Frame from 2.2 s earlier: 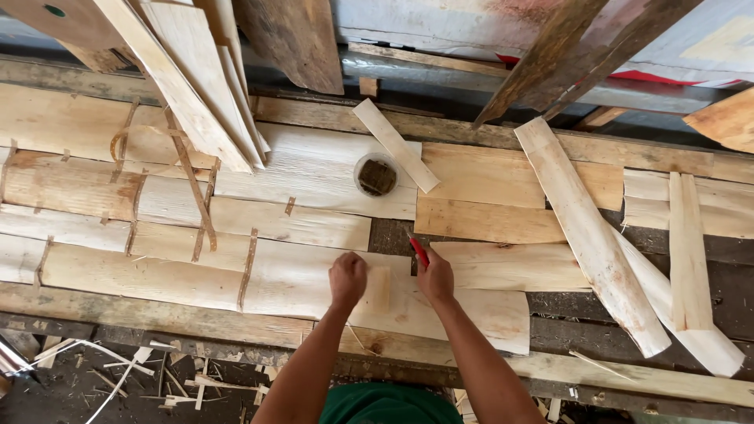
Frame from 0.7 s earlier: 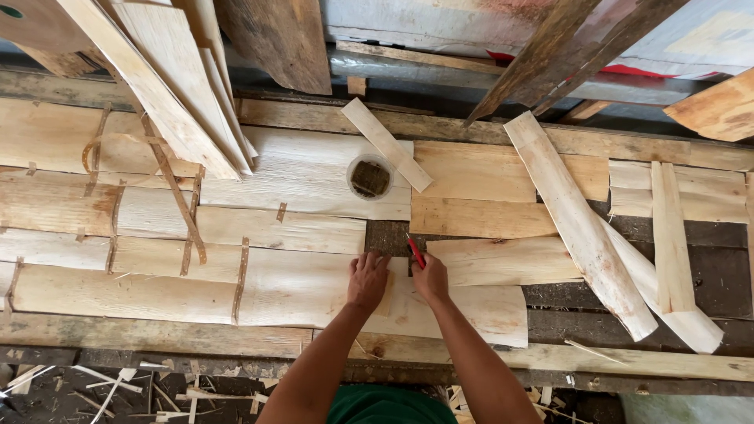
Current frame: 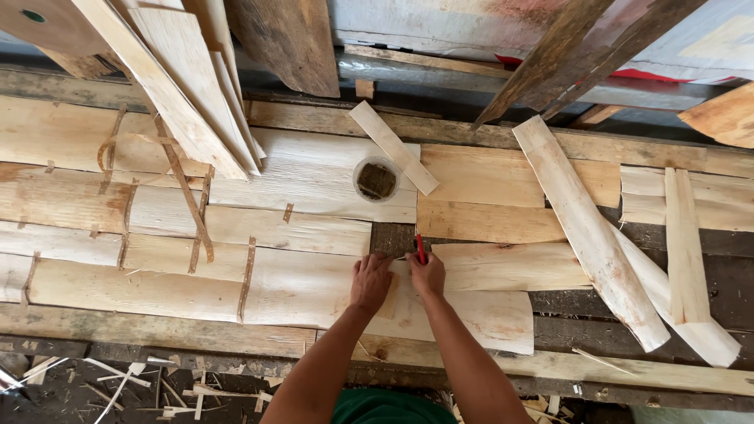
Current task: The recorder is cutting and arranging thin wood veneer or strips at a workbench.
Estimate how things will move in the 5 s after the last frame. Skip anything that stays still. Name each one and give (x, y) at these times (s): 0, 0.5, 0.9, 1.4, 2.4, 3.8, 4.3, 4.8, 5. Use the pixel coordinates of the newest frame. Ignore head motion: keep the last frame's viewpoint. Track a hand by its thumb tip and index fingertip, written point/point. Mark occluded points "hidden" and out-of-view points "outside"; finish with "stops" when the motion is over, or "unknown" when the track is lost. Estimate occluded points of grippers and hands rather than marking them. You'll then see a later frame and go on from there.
red utility knife: (421, 249) (429, 246) (443, 240) (421, 276) (429, 244) (340, 214) (341, 216) (338, 218) (333, 216)
small square veneer piece: (388, 298) (388, 298) (388, 298) (388, 298) (396, 262) (406, 253) stops
thin straight veneer sliver: (401, 258) (401, 257) (410, 245) (409, 268) (405, 317) hidden hidden hidden hidden
left hand: (391, 275)/(391, 256) (391, 274)/(388, 257) (391, 273)/(388, 259) (375, 274)/(369, 264) (364, 247)/(354, 221) (360, 252)/(329, 219) (360, 251)/(328, 218) (362, 253)/(327, 218) (355, 253)/(329, 218)
right hand: (406, 254)/(411, 259) (409, 252)/(414, 254) (424, 243)/(431, 243) (408, 286)/(411, 289) (414, 253)/(419, 250) (353, 224)/(348, 214) (353, 227)/(350, 215) (347, 226)/(348, 218) (339, 225)/(344, 222)

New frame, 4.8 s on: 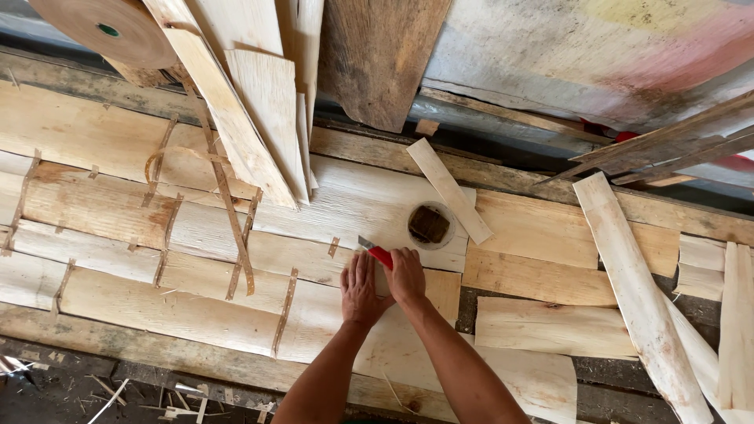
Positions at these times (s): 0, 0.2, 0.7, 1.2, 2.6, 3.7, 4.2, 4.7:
red utility knife: (379, 254) (375, 252) (386, 254) (403, 264) (394, 282) (427, 296) (446, 339) (445, 321)
short pale veneer sliver: hidden hidden hidden (379, 273) (377, 271) (395, 298) hidden hidden
left hand: (401, 295)/(368, 254) (393, 292)/(369, 253) (389, 287)/(369, 254) (376, 262)/(374, 254) (376, 259)/(374, 263) (403, 298)/(400, 298) (397, 310)/(399, 314) (390, 287)/(372, 257)
right hand: (388, 264)/(390, 256) (380, 263)/(386, 260) (376, 260)/(385, 267) (393, 268)/(400, 263) (396, 292)/(396, 275) (415, 298)/(418, 292) (437, 343)/(440, 340) (438, 326)/(439, 329)

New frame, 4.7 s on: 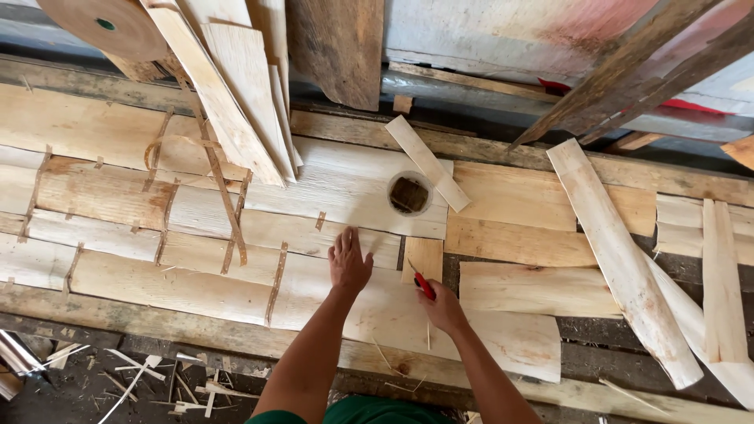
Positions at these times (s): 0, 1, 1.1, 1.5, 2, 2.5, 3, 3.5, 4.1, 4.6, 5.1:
red utility knife: (423, 284) (409, 238) (437, 247) (451, 259) (468, 255) (504, 247) (447, 241) (461, 246) stops
small square veneer piece: (423, 260) (423, 260) (423, 260) (423, 259) (437, 252) (471, 230) (426, 262) (421, 258) (423, 254) stops
left hand: (371, 255)/(353, 228) (372, 252)/(356, 225) (373, 250)/(360, 225) (387, 260)/(385, 233) (392, 264)/(390, 235) (391, 262)/(389, 236) (391, 264)/(391, 237) (391, 264)/(393, 251) (389, 265)/(395, 261) (398, 266)/(394, 262) (398, 267)/(397, 255)
right hand: (415, 288)/(418, 292) (400, 246)/(405, 241) (424, 248)/(433, 249) (430, 264)/(449, 267) (451, 258)/(452, 261) (487, 243)/(487, 241) (441, 247)/(443, 243) (454, 248)/(459, 246) (442, 253)/(454, 250) stops

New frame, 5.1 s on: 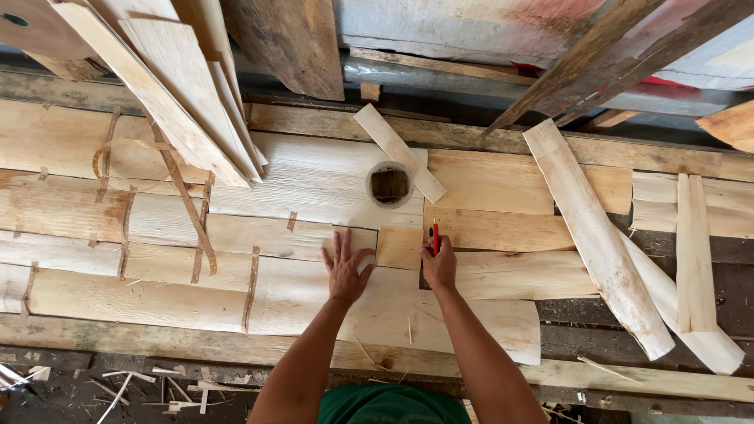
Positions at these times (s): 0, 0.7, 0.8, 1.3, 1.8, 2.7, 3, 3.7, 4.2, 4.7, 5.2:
red utility knife: (436, 238) (434, 240) (434, 240) (434, 241) (433, 240) (423, 247) (431, 246) (425, 233) (396, 235) stops
left hand: (375, 266)/(373, 254) (379, 265)/(376, 250) (379, 265)/(377, 251) (381, 266)/(387, 241) (388, 262)/(386, 242) stops
right hand: (421, 247)/(431, 242) (418, 249)/(431, 245) (418, 249)/(430, 245) (416, 250)/(430, 246) (415, 249)/(429, 245) (414, 270)/(426, 253) (417, 255)/(428, 249) (431, 239)/(427, 223) (405, 242)/(397, 226) (408, 240)/(395, 224) (417, 240)/(395, 224)

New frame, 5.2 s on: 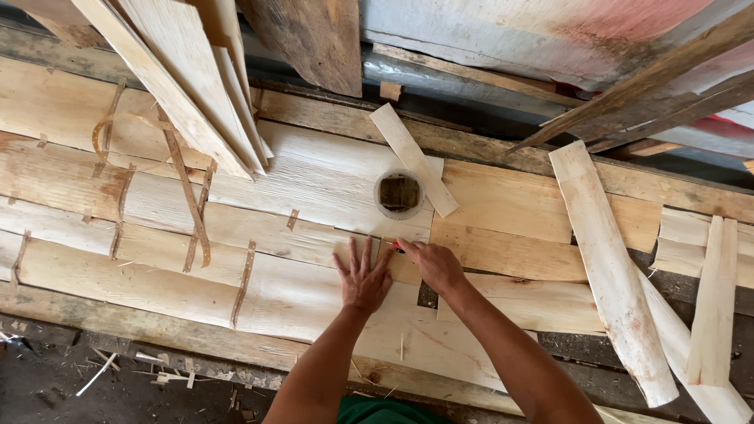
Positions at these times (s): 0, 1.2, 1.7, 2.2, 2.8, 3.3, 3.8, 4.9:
red utility knife: (397, 246) (402, 246) (409, 248) (418, 250) (430, 251) (437, 253) (417, 249) (400, 246)
right hand: (422, 256)/(401, 235) (425, 255)/(405, 234) (430, 255)/(413, 238) (440, 259)/(422, 240) (451, 261)/(432, 241) (465, 265)/(443, 245) (431, 261)/(421, 241) (410, 255)/(403, 238)

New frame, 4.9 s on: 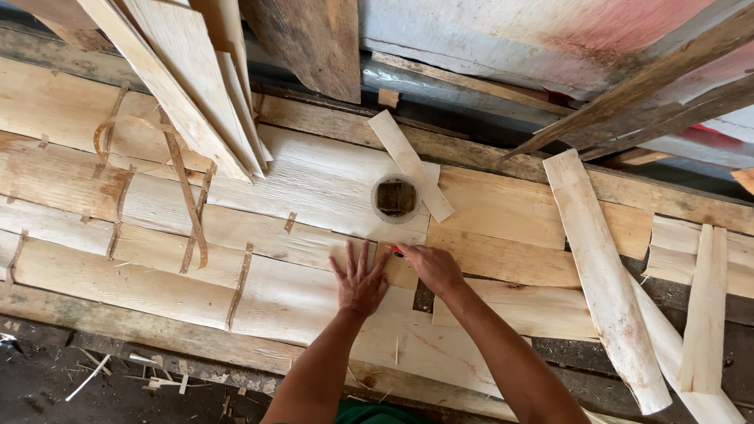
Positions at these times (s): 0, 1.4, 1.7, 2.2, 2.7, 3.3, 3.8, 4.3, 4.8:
red utility knife: (397, 250) (422, 255) (426, 256) (431, 256) (455, 265) (406, 251) (406, 252) (411, 244) (424, 249)
tan rectangular veneer strip: (502, 258) (502, 258) (502, 258) (502, 258) (518, 260) stops
right hand: (407, 259)/(400, 241) (445, 266)/(427, 247) (449, 266)/(432, 247) (457, 269)/(438, 248) (465, 275)/(460, 257) (413, 261)/(413, 251) (410, 262)/(411, 252) (409, 251)/(413, 248) (411, 250)/(413, 249)

